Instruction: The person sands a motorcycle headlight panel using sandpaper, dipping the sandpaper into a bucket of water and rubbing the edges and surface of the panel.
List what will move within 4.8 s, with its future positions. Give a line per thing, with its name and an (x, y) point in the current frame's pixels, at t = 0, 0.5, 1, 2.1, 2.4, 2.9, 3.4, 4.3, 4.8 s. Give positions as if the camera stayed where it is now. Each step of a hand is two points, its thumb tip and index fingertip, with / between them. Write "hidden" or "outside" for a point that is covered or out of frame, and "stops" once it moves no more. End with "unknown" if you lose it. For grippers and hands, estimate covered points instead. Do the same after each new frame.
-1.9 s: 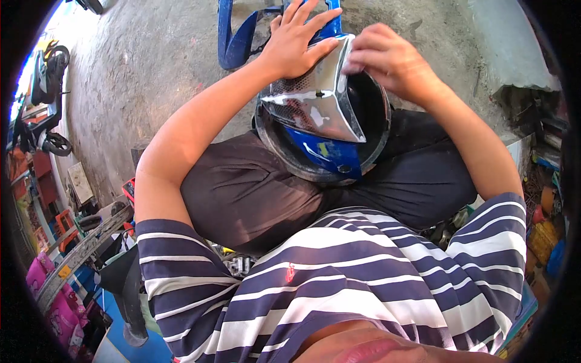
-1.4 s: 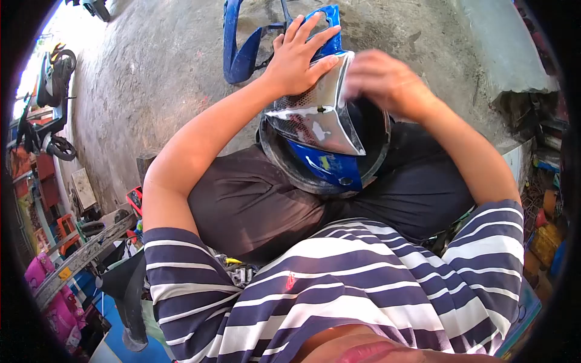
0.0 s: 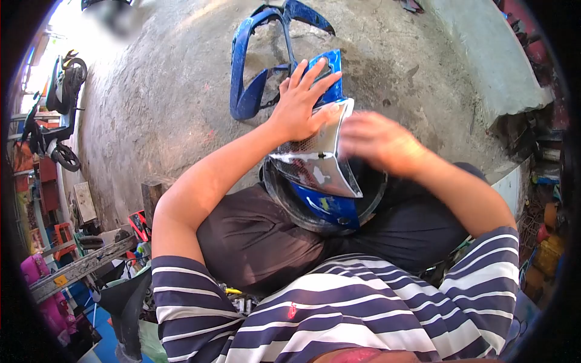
folded brown sandpaper: (344, 151) (353, 127) (341, 162) (343, 157) (340, 159) (344, 137) (347, 131) (350, 129) (344, 145)
right hand: (359, 154)/(347, 151) (365, 128)/(353, 122) (356, 159)/(342, 157) (353, 161)/(344, 156) (351, 165)/(342, 158) (357, 139)/(346, 136) (363, 137)/(346, 130) (365, 132)/(351, 128) (358, 147)/(347, 138)

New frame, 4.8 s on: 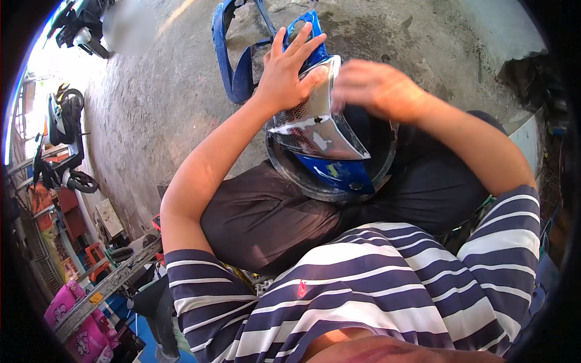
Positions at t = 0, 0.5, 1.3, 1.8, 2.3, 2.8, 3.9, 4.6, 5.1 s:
blue and chrome headlight panel: (311, 122) (311, 122) (310, 123) (310, 123) (311, 122) (311, 124) (312, 118) (320, 134) (320, 134)
folded brown sandpaper: (338, 104) (336, 128) (334, 130) (338, 101) (336, 106) (332, 133) (363, 41) (366, 58) (342, 51)
left hand: (321, 70)/(322, 38) (321, 70)/(321, 37) (320, 70)/(321, 37) (324, 75)/(324, 40) (320, 71)/(322, 38) (319, 69)/(322, 37) (319, 74)/(311, 39) (356, 81)/(341, 57) (344, 72)/(329, 48)
right hand: (353, 105)/(339, 97) (350, 119)/(342, 122) (348, 123)/(337, 124) (351, 99)/(341, 101) (349, 101)/(340, 104) (345, 129)/(337, 128) (368, 42)/(348, 28) (375, 56)/(353, 26) (362, 60)/(344, 49)

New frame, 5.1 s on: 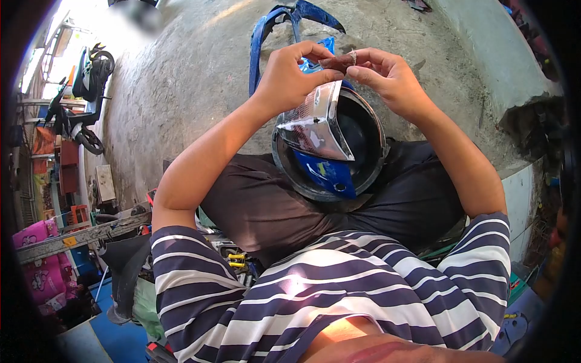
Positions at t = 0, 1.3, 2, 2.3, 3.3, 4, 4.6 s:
folded brown sandpaper: (339, 63) (367, 61) (329, 88) (335, 99) (342, 85) (332, 115) (335, 105)
left hand: (337, 76)/(331, 60) (321, 82)/(321, 64) (339, 79)/(339, 51) (338, 80)/(339, 55) (332, 78)/(337, 56) stops
right hand: (349, 69)/(341, 63) (371, 46)/(360, 51) (336, 97)/(330, 87) (343, 107)/(335, 99) (346, 91)/(341, 83) (341, 114)/(337, 107) (343, 112)/(341, 104)

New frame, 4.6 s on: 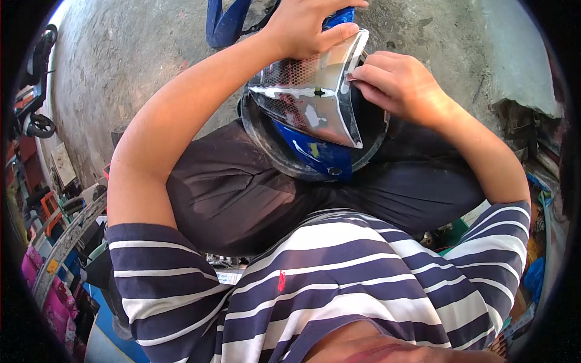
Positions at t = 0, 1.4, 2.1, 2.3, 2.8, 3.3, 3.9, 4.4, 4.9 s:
blue and chrome headlight panel: (310, 93) (385, 102) (328, 129) (327, 115) (317, 123) (313, 127) (312, 130) (313, 128) (332, 125)
folded brown sandpaper: (353, 77) (482, 67) (395, 106) (377, 113) (355, 82) (340, 72) (338, 69) (338, 68) (360, 81)
left hand: (349, 30)/(362, 1) (372, 90)/(335, 45) (315, 114)/(318, 78) (323, 86)/(304, 64) (305, 106)/(305, 66) (312, 119)/(305, 81) (312, 120)/(305, 83) (312, 119)/(304, 82) (325, 117)/(316, 85)
right hand: (363, 89)/(363, 79) (473, 72)/(472, 59) (384, 104)/(392, 97) (360, 116)/(374, 106) (348, 88)/(348, 76) (338, 78)/(337, 70) (337, 74)/(336, 67) (338, 76)/(339, 69) (356, 87)/(356, 77)

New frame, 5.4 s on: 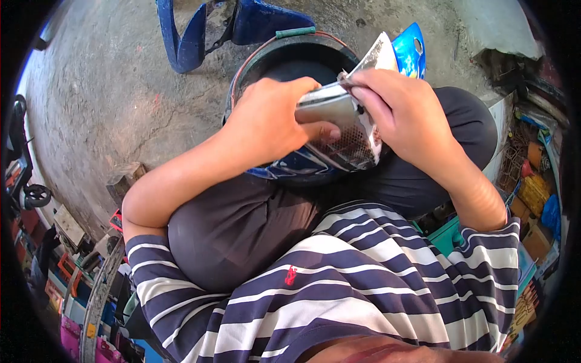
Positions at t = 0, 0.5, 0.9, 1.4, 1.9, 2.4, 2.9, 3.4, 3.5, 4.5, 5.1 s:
blue and chrome headlight panel: (340, 129) (322, 135) (323, 143) (322, 138) (323, 133) (325, 139) (327, 132) (331, 130) (331, 135) (323, 132) (323, 129)
folded brown sandpaper: (350, 83) (314, 72) (316, 81) (321, 78) (333, 88) (327, 80) (325, 76) (338, 94) (332, 74) (332, 93) (332, 88)
left hand: (330, 134)/(317, 94) (314, 134)/(296, 100) (312, 140)/(294, 108) (317, 137)/(296, 102) (318, 134)/(300, 104) (318, 136)/(302, 108) (320, 131)/(297, 105) (326, 133)/(304, 104) (323, 135)/(304, 101) (316, 130)/(303, 100) (317, 126)/(304, 97)
right hand: (359, 91)/(354, 82) (322, 81)/(317, 73) (325, 88)/(320, 79) (333, 94)/(327, 82) (340, 99)/(334, 87) (335, 93)/(329, 82) (332, 86)/(326, 75) (344, 105)/(338, 93) (338, 90)/(333, 79) (332, 101)/(328, 88) (335, 98)/(331, 86)

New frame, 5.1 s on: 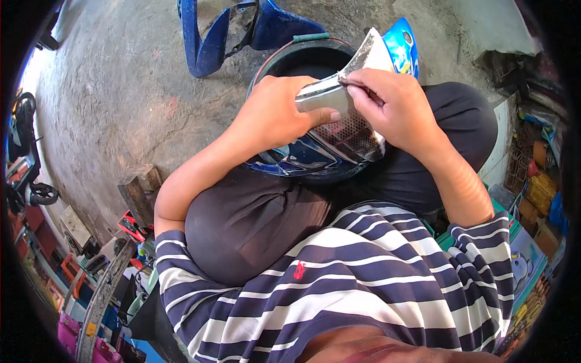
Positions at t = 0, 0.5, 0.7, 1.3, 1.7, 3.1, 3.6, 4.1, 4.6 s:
blue and chrome headlight panel: (341, 120) (341, 123) (342, 124) (344, 122) (342, 119) (337, 152) (318, 108) (355, 141) (355, 142)
folded brown sandpaper: (350, 81) (343, 74) (339, 72) (342, 71) (348, 81) (453, 149) (457, 101) (485, 114) (495, 129)
left hand: (336, 116)/(323, 91) (336, 117)/(321, 89) (334, 121)/(320, 93) (338, 117)/(323, 92) (336, 116)/(320, 95) (350, 149)/(339, 109) (354, 106)/(361, 89) (360, 123)/(384, 100) (352, 113)/(367, 74)
right hand: (352, 89)/(348, 79) (352, 81)/(346, 74) (344, 79)/(338, 71) (349, 80)/(343, 71) (351, 88)/(346, 79) (447, 159)/(450, 141) (453, 111)/(448, 96) (482, 125)/(477, 112) (497, 129)/(491, 120)

